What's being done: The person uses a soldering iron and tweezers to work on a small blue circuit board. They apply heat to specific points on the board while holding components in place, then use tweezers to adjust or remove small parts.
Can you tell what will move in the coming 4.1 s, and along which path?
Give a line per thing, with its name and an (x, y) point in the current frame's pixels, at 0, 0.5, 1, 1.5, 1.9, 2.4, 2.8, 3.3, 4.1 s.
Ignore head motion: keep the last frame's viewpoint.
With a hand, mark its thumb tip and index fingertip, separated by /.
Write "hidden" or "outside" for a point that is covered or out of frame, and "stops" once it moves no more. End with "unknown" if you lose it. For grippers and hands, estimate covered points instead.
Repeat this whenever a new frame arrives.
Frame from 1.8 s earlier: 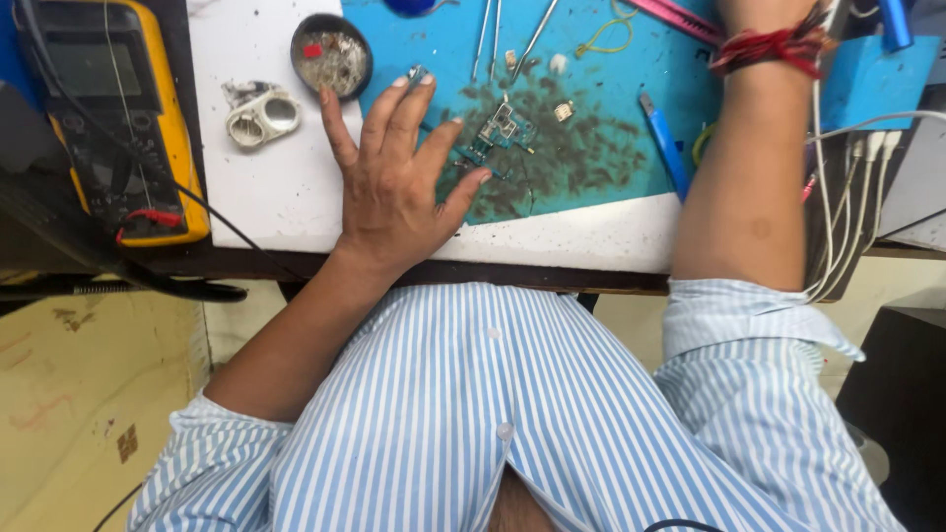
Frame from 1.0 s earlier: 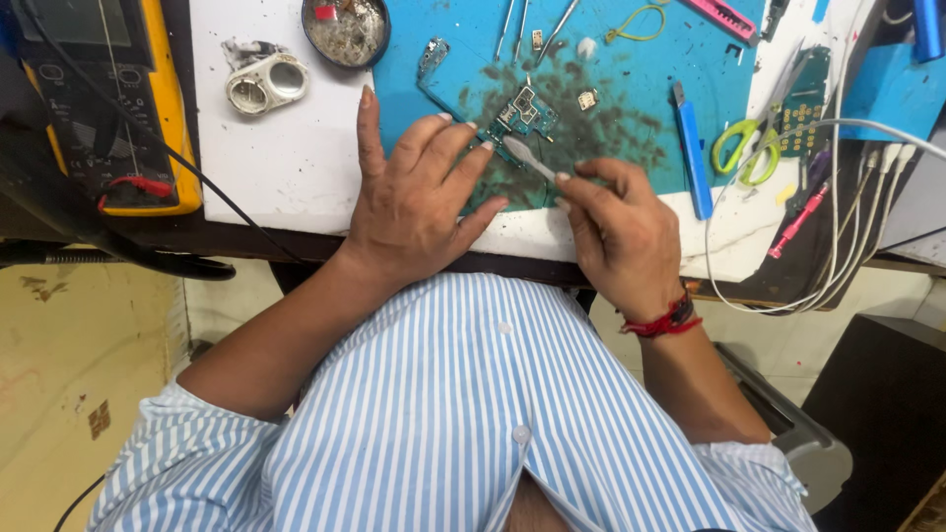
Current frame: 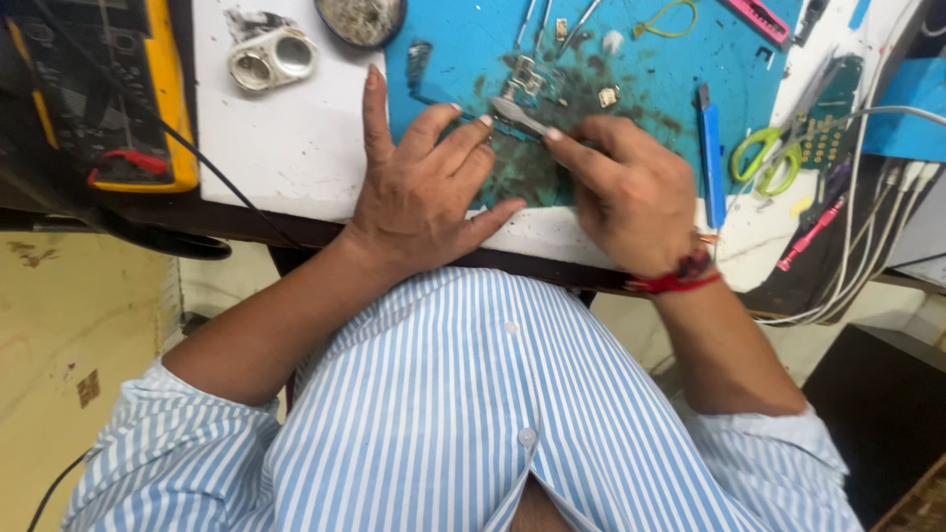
small blue circuit board: (519, 89) (513, 93) (518, 90) (514, 89) (498, 84) (496, 80) (510, 90) (519, 127) (505, 113)
white cleaning brush: (538, 129) (561, 90) (536, 139) (552, 113) (528, 127) (572, 116) (638, 160) (596, 157) (590, 158)
left hand: (523, 204)/(474, 158) (515, 205)/(472, 160) (507, 191)/(464, 135) (505, 191)/(460, 131) (500, 180)/(459, 138) (506, 188)/(469, 126) (496, 209)/(470, 135) (478, 122)/(540, 66) (480, 134)/(479, 61)
right hand: (579, 169)/(551, 136) (586, 121)/(579, 95) (588, 167)/(551, 144) (586, 141)/(570, 119) (580, 153)/(541, 131) (597, 109)/(586, 90) (636, 157)/(634, 127) (589, 153)/(575, 158) (572, 168)/(594, 129)

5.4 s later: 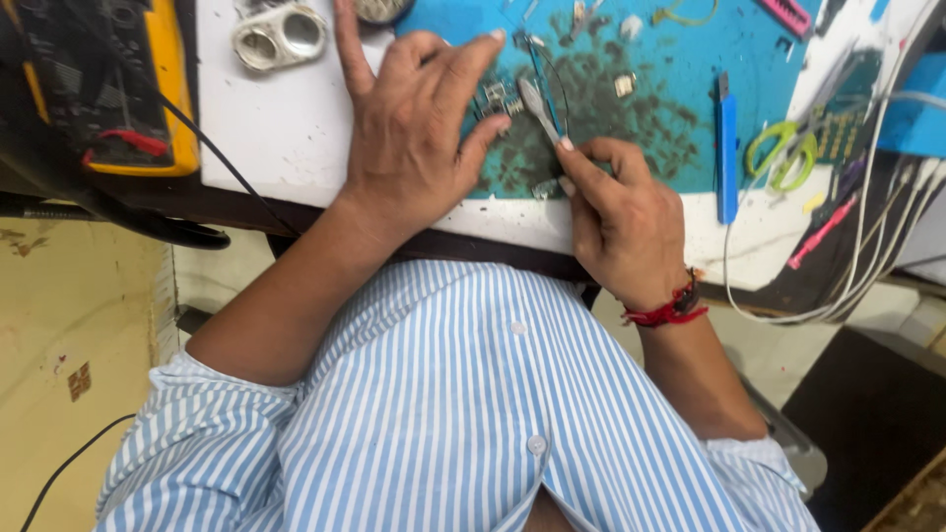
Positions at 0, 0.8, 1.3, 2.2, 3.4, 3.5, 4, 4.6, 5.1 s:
small blue circuit board: (506, 100) (515, 105) (520, 110) (520, 101) (527, 88) (523, 93) stops
white cleaning brush: (553, 133) (585, 81) (726, 45) stops
metal tweezers: (520, 7) (520, 7) (520, 7) (520, 7) (647, 34) (659, 37) (636, 147) stops
left hand: (502, 118)/(490, 38) (505, 123)/(491, 45) (505, 135)/(497, 63) (502, 131)/(482, 67) (529, 166)/(495, 91) (529, 167)/(494, 103) (530, 172)/(497, 120) stops
right hand: (566, 182)/(558, 144) (597, 126)/(600, 90) (643, 97)/(655, 77) (654, 55)/(675, 22) unknown

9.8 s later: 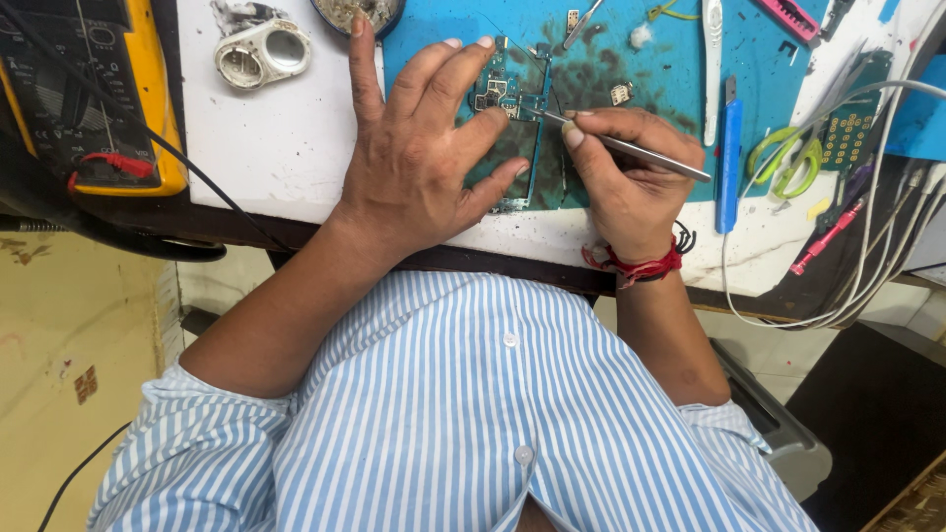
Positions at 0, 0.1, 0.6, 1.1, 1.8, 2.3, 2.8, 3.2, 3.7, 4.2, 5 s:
metal tweezers: (627, 148) (623, 146) (620, 145) (625, 148) (622, 142) (622, 146) (640, 134) (640, 159) (669, 166) (595, 221) (594, 213)
left hand: (514, 168)/(488, 125) (515, 168)/(487, 125) (514, 167)/(487, 125) (510, 168)/(486, 124) (510, 168)/(488, 123) (513, 167)/(488, 123) (514, 166)/(486, 121) (511, 162)/(486, 115) (521, 167)/(495, 113) (518, 251)/(492, 218) (525, 262)/(479, 223)
right hand: (575, 131)/(583, 115) (575, 131)/(583, 115) (573, 131)/(580, 115) (573, 131)/(579, 119) (573, 130)/(580, 116) (572, 128)/(581, 111) (607, 128)/(621, 111) (607, 154)/(619, 135) (630, 158)/(653, 135) (561, 235)/(566, 207) (545, 224)/(548, 213)

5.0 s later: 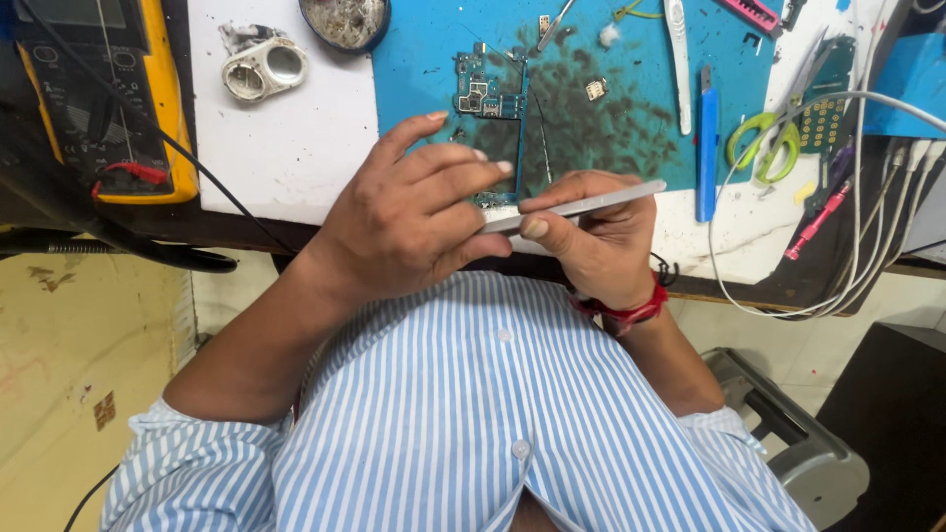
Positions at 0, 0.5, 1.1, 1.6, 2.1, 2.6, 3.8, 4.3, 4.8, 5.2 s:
small blue circuit board: (489, 100) (489, 100) (499, 117) (503, 126) (499, 137) stops
metal tweezers: (573, 207) (723, 148) (566, 131) (623, 168) (562, 168) stops
left hand: (511, 255)/(468, 222) (453, 194)/(430, 158) (436, 166)/(396, 99) (501, 163)/(507, 70) (503, 183)/(471, 101) stops
right hand: (530, 221)/(533, 210) (704, 142)/(712, 119) (556, 129)/(552, 101) (601, 154)/(626, 118) (545, 168)/(556, 139) (533, 169)/(544, 145) stops

